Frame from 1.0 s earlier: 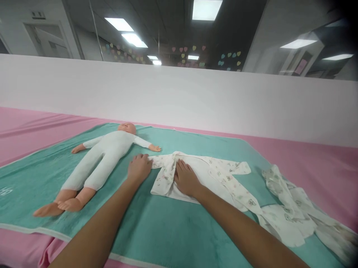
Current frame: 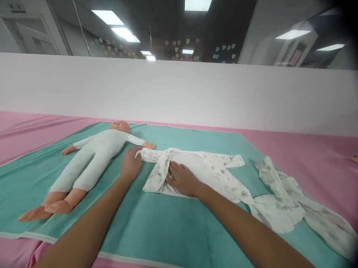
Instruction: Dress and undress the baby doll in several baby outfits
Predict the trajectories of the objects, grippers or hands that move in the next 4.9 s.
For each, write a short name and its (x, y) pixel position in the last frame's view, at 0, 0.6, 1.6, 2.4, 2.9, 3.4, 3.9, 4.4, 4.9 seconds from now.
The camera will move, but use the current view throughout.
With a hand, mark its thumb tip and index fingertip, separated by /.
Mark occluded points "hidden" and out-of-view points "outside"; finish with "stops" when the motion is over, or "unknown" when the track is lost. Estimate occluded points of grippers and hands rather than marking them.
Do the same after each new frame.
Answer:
white printed baby shirt: (191, 171) (191, 173) (186, 175) (185, 176) (190, 172) (190, 171) (189, 172) (185, 177) (185, 174)
left hand: (139, 155)/(143, 149) (162, 165)/(156, 163) (157, 167)/(160, 159) (159, 177)/(158, 171) (159, 162)/(155, 166) (162, 167)/(161, 159) (161, 163)/(160, 161) (156, 168)/(159, 162) (155, 167)/(158, 162)
right hand: (167, 179)/(167, 164) (172, 161)/(170, 162) (171, 157)/(172, 151) (169, 157)/(171, 151) (167, 166)/(170, 157) (164, 178)/(165, 165) (164, 188)/(161, 175) (179, 165)/(184, 156) (193, 162)/(195, 157)

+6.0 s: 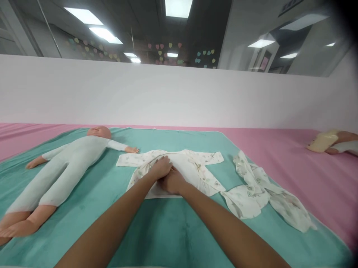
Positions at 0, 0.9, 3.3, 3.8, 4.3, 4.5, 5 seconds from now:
baby doll with white cloth body: (76, 154) (76, 154) (165, 164) (191, 166) (191, 170) (190, 170) (189, 178)
white printed baby shirt: (178, 168) (171, 172) (162, 183) (162, 183) (162, 183) (162, 183) (161, 178)
left hand: (172, 163)/(173, 166) (170, 168)/(165, 160) (149, 172)/(139, 155) (189, 175)/(177, 163) (148, 169)/(148, 160) (145, 171)/(148, 163) (144, 158)/(146, 153)
right hand: (159, 181)/(156, 174) (173, 167)/(176, 159) unknown

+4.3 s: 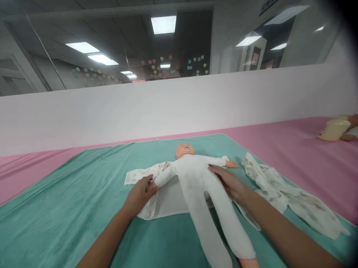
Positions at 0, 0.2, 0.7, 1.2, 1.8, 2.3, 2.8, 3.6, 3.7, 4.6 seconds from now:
baby doll with white cloth body: (199, 179) (197, 180) (198, 189) (207, 190) (191, 185) (186, 188) (186, 180) (176, 186) stops
white printed baby shirt: (172, 196) (172, 196) (169, 194) (169, 196) (158, 198) (152, 198) (153, 196) (149, 198) (149, 199) (149, 175)
left hand: (155, 185)/(154, 175) (153, 187)/(154, 178) (150, 174)/(151, 168) (150, 172)/(150, 177) (153, 171)/(155, 175) (152, 170)/(156, 173) (151, 171)/(154, 174) (157, 165)/(160, 168) (159, 165)/(163, 168) (157, 182)/(158, 175)

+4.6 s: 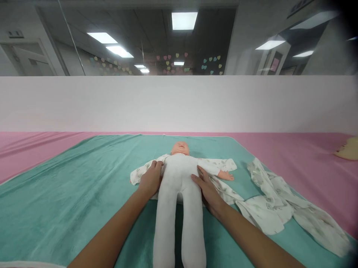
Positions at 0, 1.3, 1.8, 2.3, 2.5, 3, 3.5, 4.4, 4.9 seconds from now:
baby doll with white cloth body: (181, 179) hidden (209, 185) (211, 183) (211, 183) (211, 184) (215, 186) (217, 186) (222, 192)
white printed baby shirt: (157, 164) (174, 168) (180, 173) (166, 181) (166, 179) (180, 176) (182, 169) (177, 174) (172, 162)
left hand: (161, 173)/(163, 166) (182, 185)/(177, 182) (179, 202)/(186, 209) (178, 158)/(180, 158) (175, 153)/(176, 153) (191, 139)/(190, 141) (188, 208)/(192, 184) (179, 205)/(171, 210) (216, 170)/(219, 164)

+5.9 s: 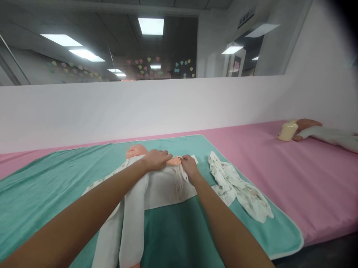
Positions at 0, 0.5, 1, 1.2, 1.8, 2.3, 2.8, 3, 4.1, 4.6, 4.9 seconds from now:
baby doll with white cloth body: (136, 194) (138, 197) (130, 196) (126, 195) (126, 195) (126, 195) (126, 195) (126, 195) (128, 190) (142, 174) (142, 175)
white printed baby shirt: (163, 186) (162, 186) (142, 193) (133, 182) (131, 176) (132, 173) (120, 186) (115, 189) (120, 184) (115, 169) (91, 173)
left hand: (164, 162)/(166, 161) (170, 165)/(170, 162) unknown
right hand: (180, 157)/(181, 161) (178, 153)/(176, 152) (149, 186)/(145, 165) (142, 193)/(137, 173) (136, 195)/(139, 182) (133, 192)/(126, 193) (128, 207)/(128, 184) (137, 196)/(135, 192) (151, 178)/(153, 181) (158, 167)/(159, 159) (174, 164)/(175, 158)

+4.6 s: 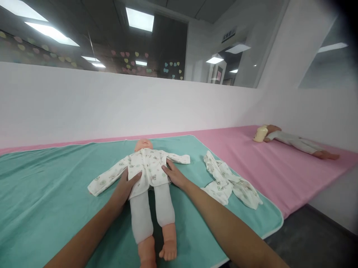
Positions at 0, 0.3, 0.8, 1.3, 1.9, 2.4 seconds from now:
baby doll with white cloth body: (149, 175) (146, 176) (142, 177) stops
white printed baby shirt: (148, 167) (127, 172) (87, 189) stops
white printed baby pants: (228, 181) (228, 181) (222, 184) (175, 206) hidden hidden
left hand: (140, 171)/(134, 163) (135, 176)/(130, 168) (140, 190)/(143, 180) (147, 206)/(141, 175) unknown
right hand: (163, 167)/(161, 158) (177, 163)/(176, 157) (210, 164)/(211, 161) (183, 159)/(188, 147) unknown

